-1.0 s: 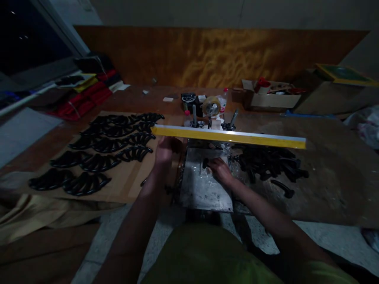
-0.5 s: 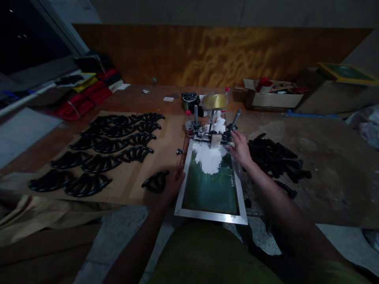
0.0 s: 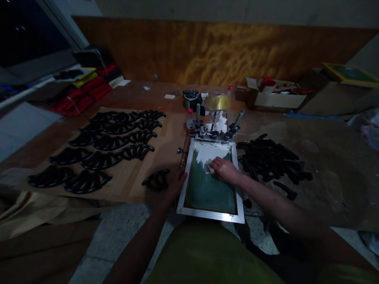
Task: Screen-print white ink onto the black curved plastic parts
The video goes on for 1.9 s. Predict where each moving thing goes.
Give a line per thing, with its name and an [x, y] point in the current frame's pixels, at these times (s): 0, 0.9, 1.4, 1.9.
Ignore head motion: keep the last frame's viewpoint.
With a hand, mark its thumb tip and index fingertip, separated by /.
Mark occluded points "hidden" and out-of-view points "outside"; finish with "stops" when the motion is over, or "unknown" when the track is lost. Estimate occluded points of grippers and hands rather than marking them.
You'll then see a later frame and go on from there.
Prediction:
screen printing frame: [211, 178] [219, 173] [233, 141] [233, 141]
small wooden squeegee: [210, 166] [224, 131] stops
black curved plastic part: hidden hidden [211, 162] [199, 171]
left hand: [186, 173]/[187, 169] [179, 156]/[186, 158] [195, 162]/[200, 166] [206, 179]/[207, 179]
right hand: [217, 169]/[213, 168] [240, 135]/[238, 130] [216, 167]/[215, 166] [210, 194]/[207, 183]

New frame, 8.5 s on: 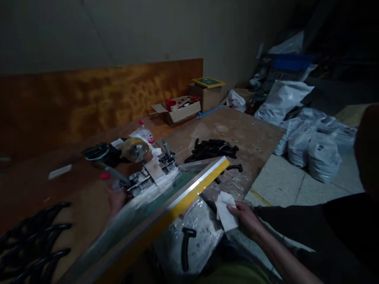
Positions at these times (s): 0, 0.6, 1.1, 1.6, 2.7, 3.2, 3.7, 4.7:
white wiping tissue: [226, 211] [224, 204] [209, 202] [210, 200] [212, 207] [224, 211] [212, 205] [184, 255]
small clear bottle with red cap: hidden hidden [188, 236] [197, 224] hidden hidden [117, 182] [117, 182]
black curved plastic part: [185, 247] [185, 247] [185, 247] [185, 247] [185, 247] [185, 247] [185, 247] [173, 261]
right hand: [226, 206]/[222, 206] [226, 198]/[222, 201] [211, 197]/[208, 199] [213, 195]/[210, 198] [212, 205]/[209, 203] [224, 208]/[222, 209] [212, 205]/[210, 204] [201, 248]/[182, 257]

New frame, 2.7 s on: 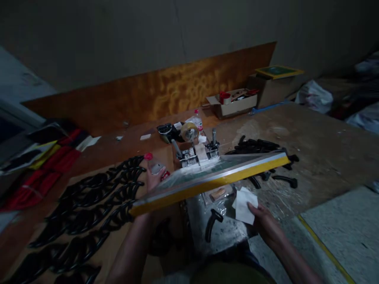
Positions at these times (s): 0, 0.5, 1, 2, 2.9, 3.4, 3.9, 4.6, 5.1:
white wiping tissue: [245, 205] [258, 216] [245, 203] [207, 229] [250, 186] hidden hidden hidden hidden
black curved plastic part: [211, 224] [211, 224] [211, 224] [198, 228] [199, 226] hidden hidden hidden [248, 203]
black curved plastic part: hidden hidden hidden hidden hidden hidden [241, 157] [213, 187] [208, 191]
right hand: [246, 203]/[243, 201] [259, 213]/[256, 213] [245, 203]/[242, 202] [223, 234]/[206, 230] [251, 184]/[248, 183] [223, 151]/[221, 147] [243, 158]/[238, 155] [213, 190]/[215, 186] [207, 201]/[202, 189]

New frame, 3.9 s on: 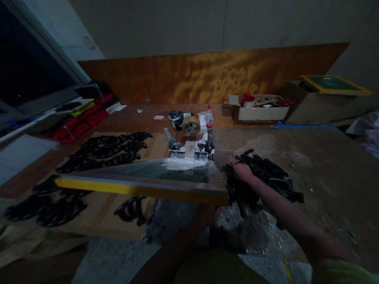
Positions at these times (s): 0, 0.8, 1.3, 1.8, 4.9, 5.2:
screen printing frame: [160, 177] [160, 177] [164, 176] [168, 215] [196, 165] [196, 165]
black curved plastic part: [230, 170] [182, 189] [178, 190] hidden [105, 214] [95, 220]
black curved plastic part: hidden hidden hidden hidden [236, 184] [185, 188]
left hand: [222, 209]/[221, 201] [161, 216]/[166, 213] [123, 164]/[140, 166] [146, 203]/[153, 194] [110, 214]/[115, 219] [126, 176]/[137, 179]
right hand: [235, 172]/[232, 167] [186, 191]/[190, 188] [177, 198]/[178, 185] [204, 171]/[204, 159] [236, 187]/[233, 182] [189, 194]/[186, 191]

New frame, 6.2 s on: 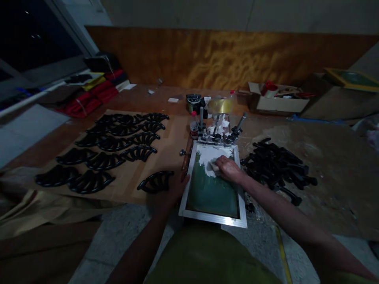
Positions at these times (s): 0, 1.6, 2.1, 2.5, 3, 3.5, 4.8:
screen printing frame: [213, 183] [234, 136] [234, 136] [234, 136] [234, 136] [234, 136] [220, 177]
small wooden squeegee: [214, 166] [227, 132] stops
black curved plastic part: hidden hidden [253, 162] [239, 163] [217, 167] [214, 168] hidden
nested bunch of black curved parts: [156, 181] [156, 181] [156, 181] [156, 181] [150, 182] [147, 179] [133, 171]
right hand: [222, 169]/[217, 167] [207, 187]/[203, 184] [257, 168]/[253, 169] [241, 167]/[238, 161] [221, 171]/[213, 169] [165, 193]/[157, 191] [249, 157]/[246, 152]

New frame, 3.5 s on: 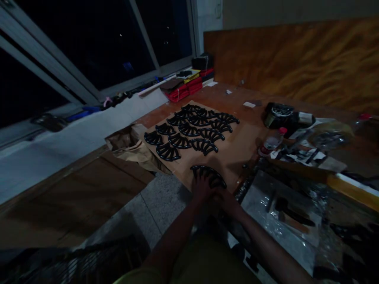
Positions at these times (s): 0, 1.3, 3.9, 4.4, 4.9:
screen printing frame: [346, 185] [304, 235] outside outside hidden
black curved plastic part: hidden hidden [323, 267] [290, 210] hidden
black curved plastic part: [293, 213] hidden [228, 183] [225, 196] hidden
nested bunch of black curved parts: [208, 177] [198, 161] stops
left hand: [216, 187]/[209, 177] [266, 183]/[267, 186] [233, 186]/[227, 191] unknown
right hand: [217, 198]/[210, 191] outside/[372, 228] [332, 266]/[330, 269] [303, 225]/[293, 212] unknown

